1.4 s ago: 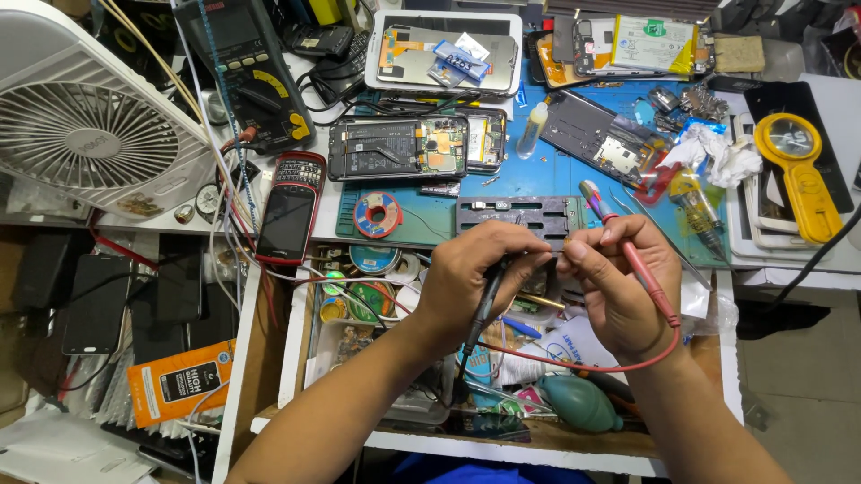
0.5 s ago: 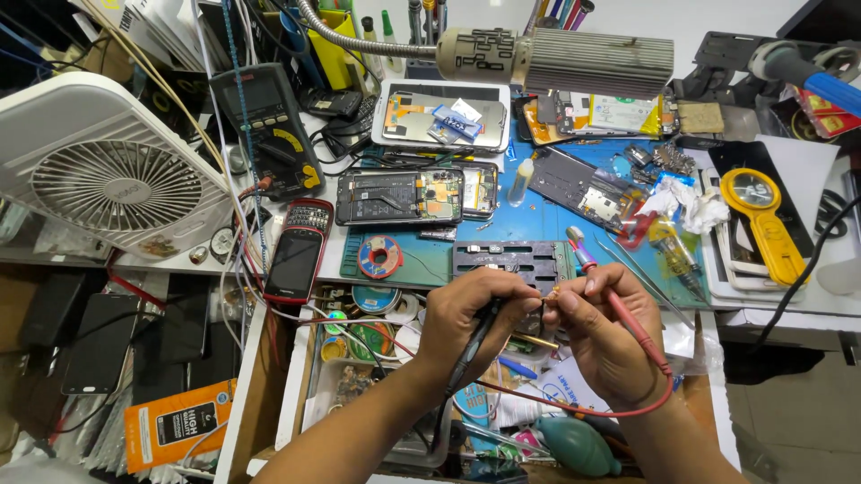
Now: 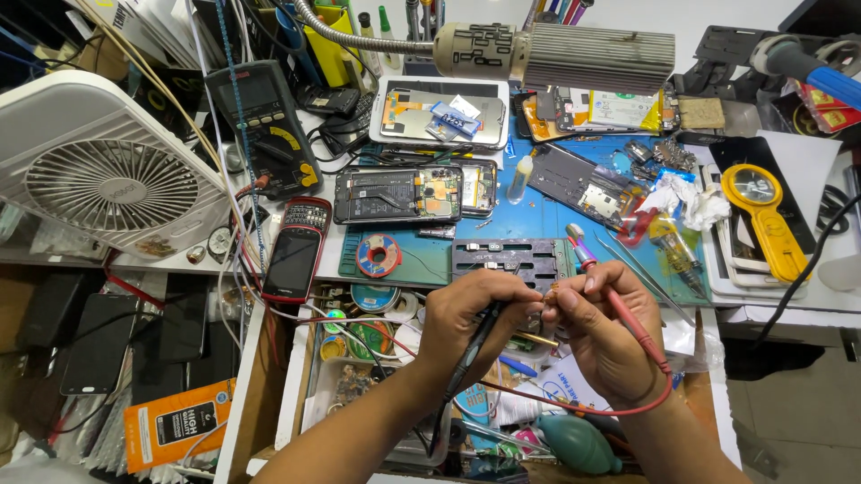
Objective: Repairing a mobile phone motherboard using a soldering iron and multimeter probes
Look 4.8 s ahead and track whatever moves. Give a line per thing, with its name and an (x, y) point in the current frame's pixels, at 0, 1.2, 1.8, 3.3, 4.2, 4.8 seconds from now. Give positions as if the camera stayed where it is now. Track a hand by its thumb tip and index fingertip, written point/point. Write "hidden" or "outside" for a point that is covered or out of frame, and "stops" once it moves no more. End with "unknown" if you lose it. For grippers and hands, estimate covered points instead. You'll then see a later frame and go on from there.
red multimeter probe: (626, 315) (628, 317) (627, 314) (591, 371) hidden hidden
black multimeter probe: (475, 342) (475, 340) (475, 338) (479, 314) (486, 320) (474, 322)
tiny phone circuit component: (549, 296) (551, 295) (551, 292) (526, 277) (534, 283) (523, 269)
left hand: (535, 303)/(535, 298) (535, 300)/(535, 296) (537, 300)/(533, 296) (519, 284)/(518, 274) (518, 283)/(523, 282) (490, 273)/(491, 254)
right hand: (565, 298)/(589, 294) (567, 300)/(592, 294) (567, 296)/(592, 295) (579, 388)/(583, 372) (544, 288)/(538, 288) (532, 273)/(535, 272)

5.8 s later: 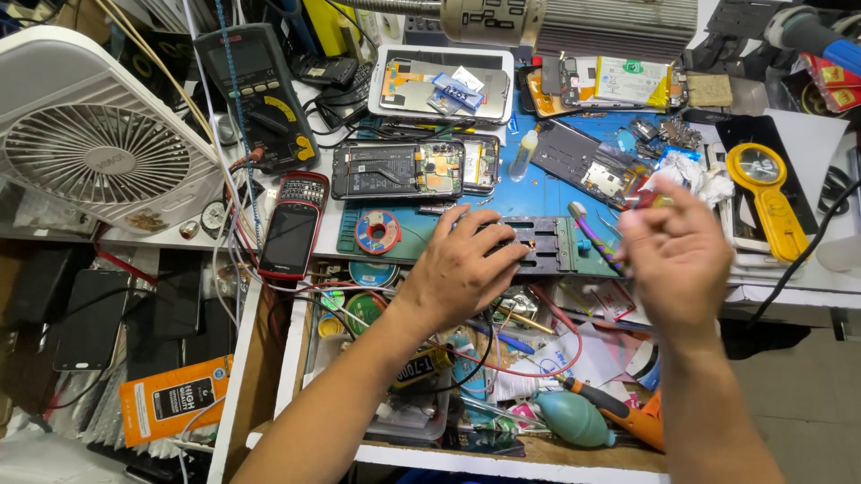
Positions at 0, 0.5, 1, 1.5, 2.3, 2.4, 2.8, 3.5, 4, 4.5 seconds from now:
blue-handled soldering iron: (830, 46) (851, 46) (793, 286) (662, 330) (686, 281) (694, 281) (657, 334) (659, 325) (655, 328) (643, 333)
metal tweezers: (644, 251) (644, 251) (644, 251) (644, 251) (640, 245) (644, 243) (554, 273) (470, 235) (445, 227) (443, 223)
left hand: (517, 263)/(525, 251) (519, 271)/(522, 246) (516, 268)/(519, 254) (517, 267)/(525, 251) (510, 258)/(504, 225) (517, 263)/(514, 231) (548, 290)/(567, 278) (508, 240)/(507, 224) (494, 229)/(492, 238) (483, 224)/(489, 229)
right hand: (625, 219)/(653, 179) (853, 38)/(855, 51) (770, 254)/(799, 229) (631, 298)/(643, 286) (664, 262)/(676, 241) (674, 261)/(685, 243) (570, 323)/(642, 292) (612, 289)/(626, 282) (606, 292)/(625, 288) (594, 303)/(609, 302)

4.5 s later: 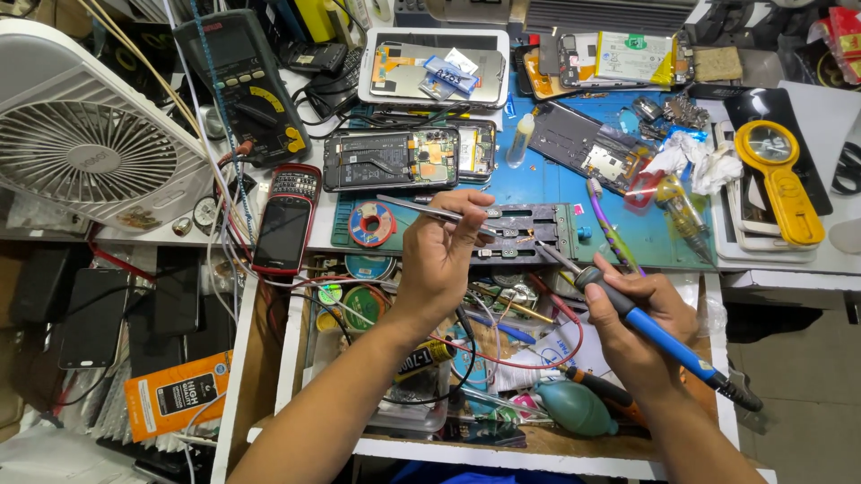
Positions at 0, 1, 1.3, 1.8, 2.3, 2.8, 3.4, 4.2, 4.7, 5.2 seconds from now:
metal tweezers: (433, 212) (466, 231) stops
left hand: (474, 213)/(481, 217) (512, 238)/(502, 227) (516, 240)/(503, 231) (515, 238)/(503, 230) (515, 239)/(503, 230) (515, 238)/(503, 229) (516, 238)/(504, 230) (511, 231)/(500, 230) stops

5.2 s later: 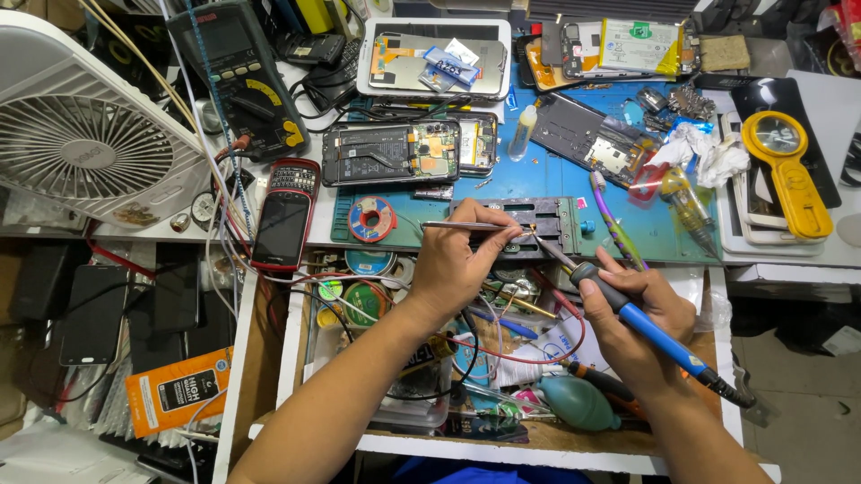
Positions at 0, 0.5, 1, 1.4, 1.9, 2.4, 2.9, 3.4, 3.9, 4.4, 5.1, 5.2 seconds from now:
right hand: (586, 282)/(602, 279) (586, 282)/(602, 279) (586, 282)/(602, 279) (587, 283)/(603, 280) (587, 284)/(603, 281) (587, 283)/(603, 282) (590, 281)/(605, 280) (591, 285)/(606, 284) (599, 287)/(616, 287) stops

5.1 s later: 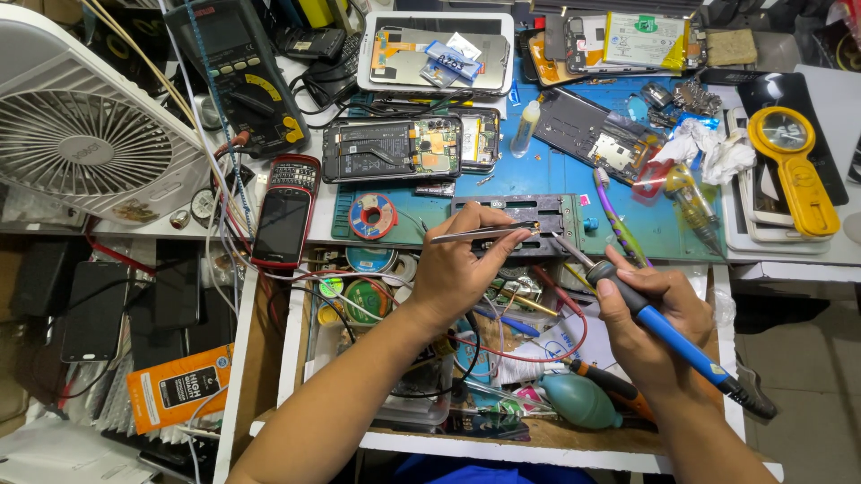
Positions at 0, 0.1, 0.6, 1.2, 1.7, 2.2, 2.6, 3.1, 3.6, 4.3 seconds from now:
blue-handled soldering iron: (651, 319) (650, 319) (641, 320) stops
right hand: (605, 284)/(623, 285) (603, 284)/(621, 286) (594, 288)/(610, 291) stops

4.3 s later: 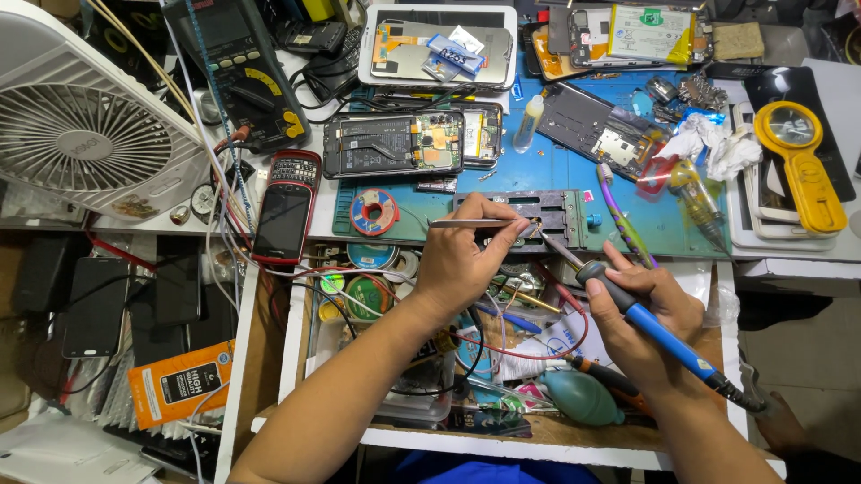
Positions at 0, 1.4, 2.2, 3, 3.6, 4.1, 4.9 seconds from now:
blue-handled soldering iron: (639, 316) outside stops
metal tweezers: (476, 223) (460, 211) (630, 231) (622, 234) (616, 237) (632, 242) (632, 222)
small yellowish flux tube: (529, 121) (529, 121) (529, 121) (501, 221) (501, 226) (503, 226) (536, 220)
left hand: (522, 225)/(508, 217) (504, 213)/(488, 198) (581, 226)/(576, 172) (534, 238)/(493, 253) (537, 244)/(522, 219) (537, 243)/(511, 238) (531, 244)/(526, 221)
right hand: (594, 282)/(611, 286) (791, 23)/outside (672, 216)/(618, 220) (627, 235)/(622, 230) (620, 236)/(621, 234) (626, 237)/(626, 238) (630, 260)/(616, 224)

